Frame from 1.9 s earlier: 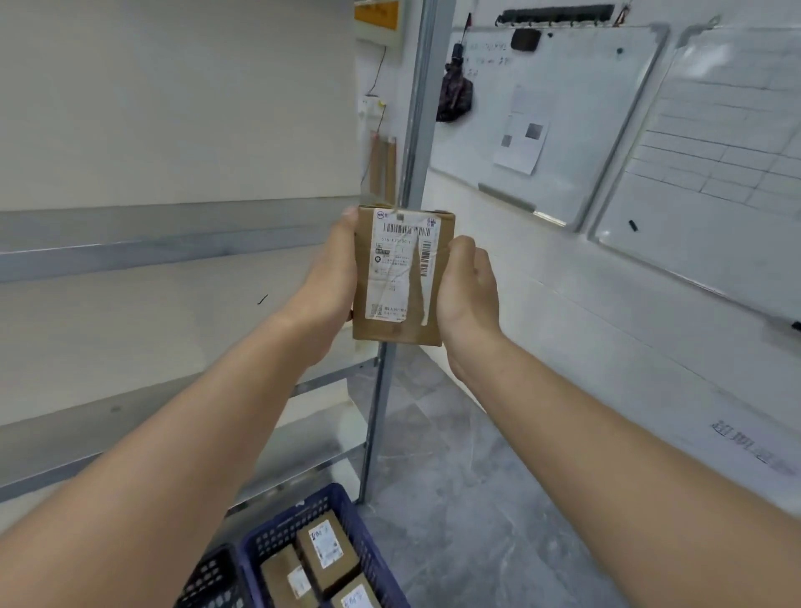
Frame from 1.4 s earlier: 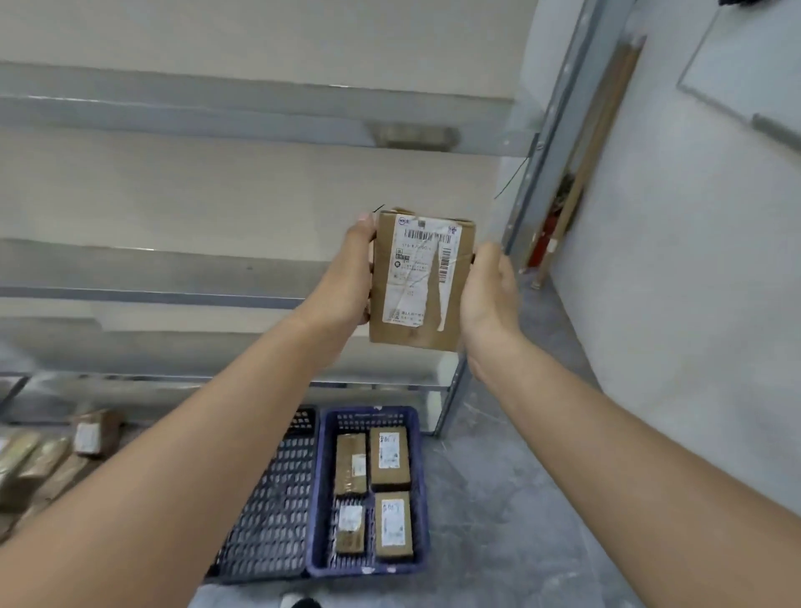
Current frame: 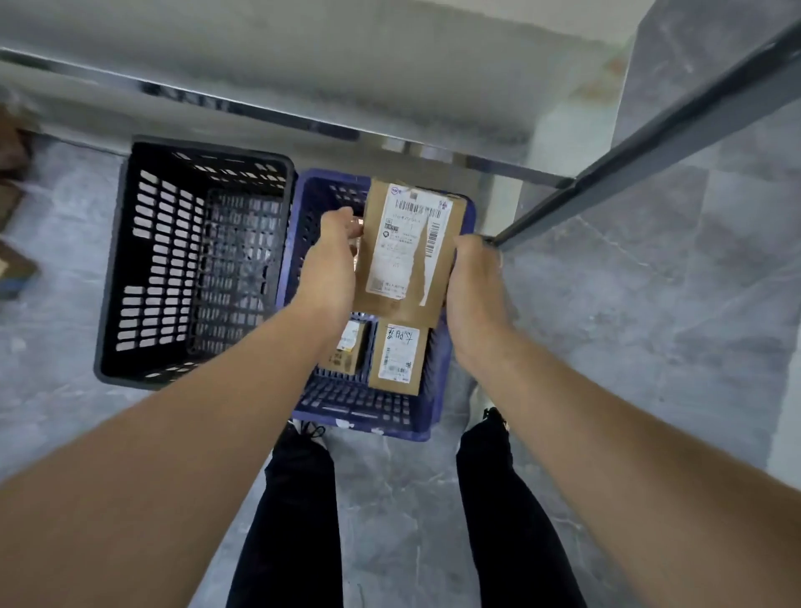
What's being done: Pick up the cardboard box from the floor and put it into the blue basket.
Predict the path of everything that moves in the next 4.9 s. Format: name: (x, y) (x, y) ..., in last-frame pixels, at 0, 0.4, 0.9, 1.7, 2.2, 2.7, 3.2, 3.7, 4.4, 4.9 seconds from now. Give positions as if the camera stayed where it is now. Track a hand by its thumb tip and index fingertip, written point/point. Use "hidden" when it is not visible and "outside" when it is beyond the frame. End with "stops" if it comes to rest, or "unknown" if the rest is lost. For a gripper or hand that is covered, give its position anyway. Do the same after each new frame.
left hand: (345, 211)/(383, 229) (367, 243)/(399, 260) (389, 241)/(408, 246) (376, 237)/(393, 245) (286, 171)/(324, 186) unknown
right hand: (455, 244)/(441, 262) (433, 250)/(427, 258) (424, 252)/(423, 255) (407, 235)/(396, 245) (361, 190)/(360, 190) unknown

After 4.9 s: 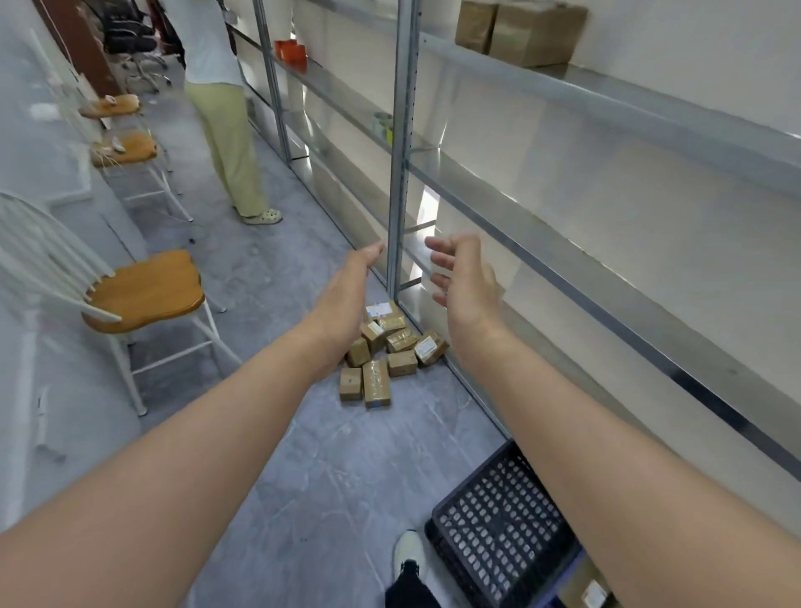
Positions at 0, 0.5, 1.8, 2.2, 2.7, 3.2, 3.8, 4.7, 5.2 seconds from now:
cardboard box with blue tape: (377, 382) (377, 382) (377, 382) (377, 382) (376, 384) (381, 388) (378, 366) (387, 262) (388, 158)
left hand: (375, 242)/(375, 240) (364, 201)/(362, 212) (366, 302)/(372, 310) (367, 343)/(374, 347) (370, 362)/(375, 366) (364, 361)/(375, 366) (357, 328)/(368, 341) (366, 219)/(377, 229) (349, 107)/(368, 121)
right hand: (450, 235)/(419, 237) (416, 206)/(398, 216) (396, 311)/(388, 320) (390, 351)/(383, 361) (386, 360)/(379, 372) (396, 368)/(385, 373) (397, 340)/(387, 342) (401, 232)/(389, 240) (381, 113)/(379, 133)

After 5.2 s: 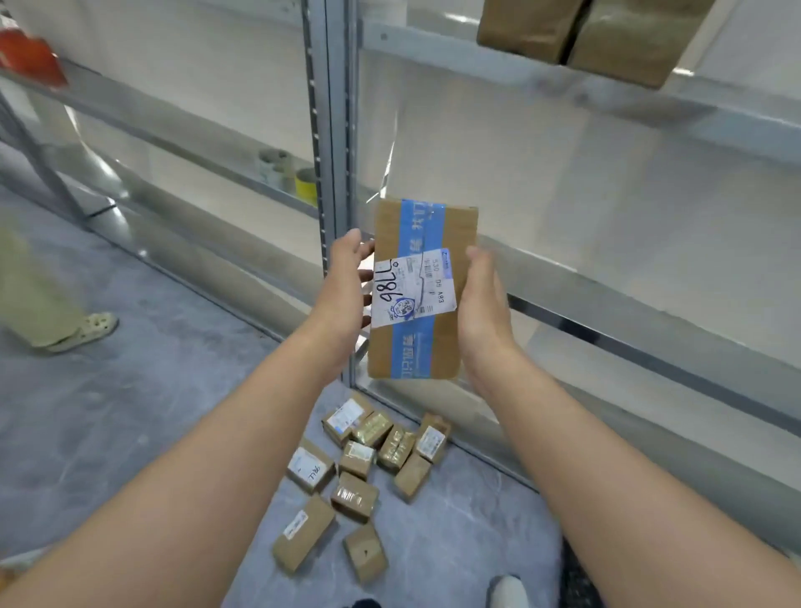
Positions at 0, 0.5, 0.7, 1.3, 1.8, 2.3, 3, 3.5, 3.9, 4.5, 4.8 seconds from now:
cardboard box with blue tape: (421, 290) hidden hidden hidden hidden hidden hidden hidden outside outside outside

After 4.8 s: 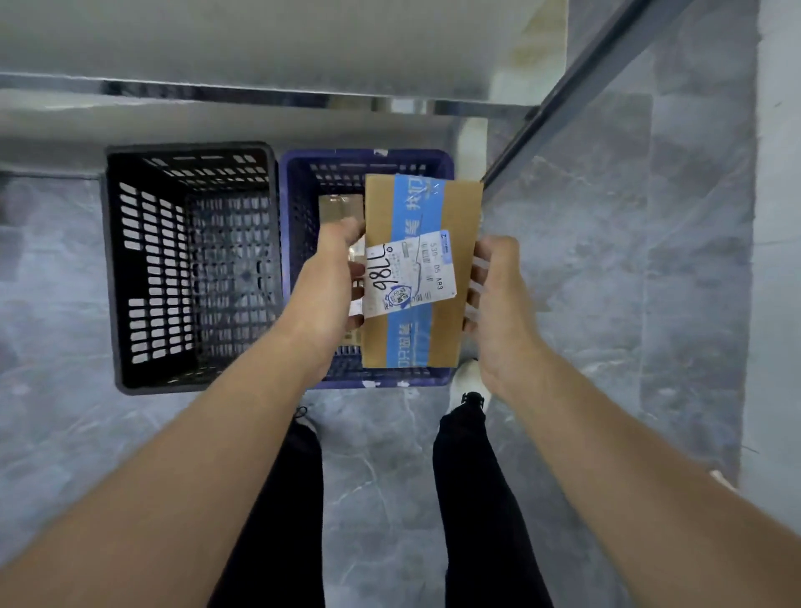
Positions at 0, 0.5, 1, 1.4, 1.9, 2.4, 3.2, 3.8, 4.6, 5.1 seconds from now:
cardboard box with blue tape: (418, 272) (398, 311) (405, 308) (407, 311) (406, 311) (402, 316) (402, 316) hidden hidden hidden
left hand: (355, 220)/(395, 237) (366, 294)/(393, 307) (374, 294)/(397, 303) (378, 293)/(395, 299) (382, 293)/(401, 303) (370, 265)/(384, 276) unknown
right hand: (481, 234)/(445, 251) (431, 298)/(412, 306) (426, 300)/(409, 307) (428, 303)/(414, 310) (428, 304)/(411, 310) (403, 264)/(394, 281) unknown

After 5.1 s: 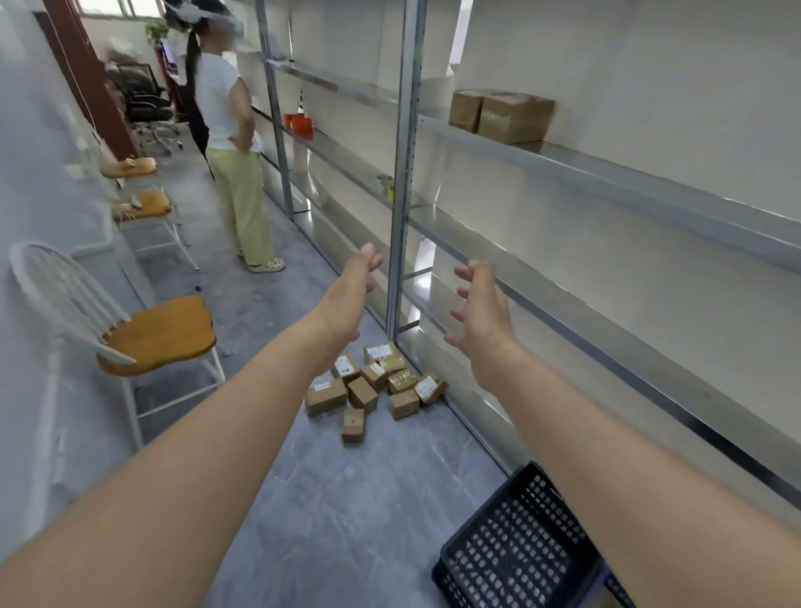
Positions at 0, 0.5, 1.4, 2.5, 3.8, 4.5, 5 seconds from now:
cardboard box with two white labels: (325, 396) (325, 396) (325, 396) (325, 396) (321, 362) (330, 309) (334, 237)
left hand: (368, 244)/(383, 253) (360, 257)/(373, 268) (304, 257)/(316, 267) (306, 363)/(311, 373) (301, 342)/(309, 344) (316, 281)/(323, 292) (320, 210)/(329, 223)
right hand: (469, 266)/(451, 270) (423, 269)/(409, 278) (338, 265)/(332, 276) (338, 367)/(334, 374) (343, 348)/(345, 358) (340, 301)/(338, 310) (343, 221)/(350, 240)

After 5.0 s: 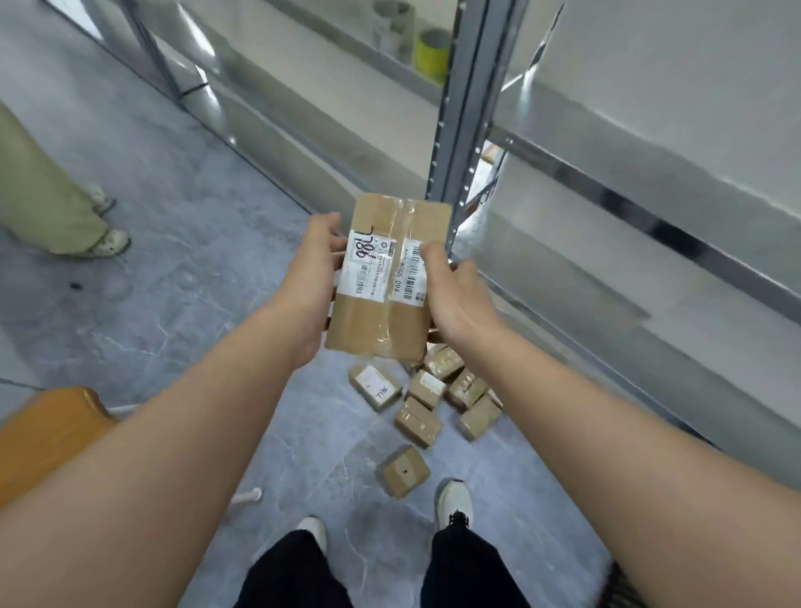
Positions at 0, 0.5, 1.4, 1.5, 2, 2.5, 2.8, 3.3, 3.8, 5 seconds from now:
cardboard box with two white labels: (389, 276) hidden hidden hidden hidden hidden hidden hidden hidden outside

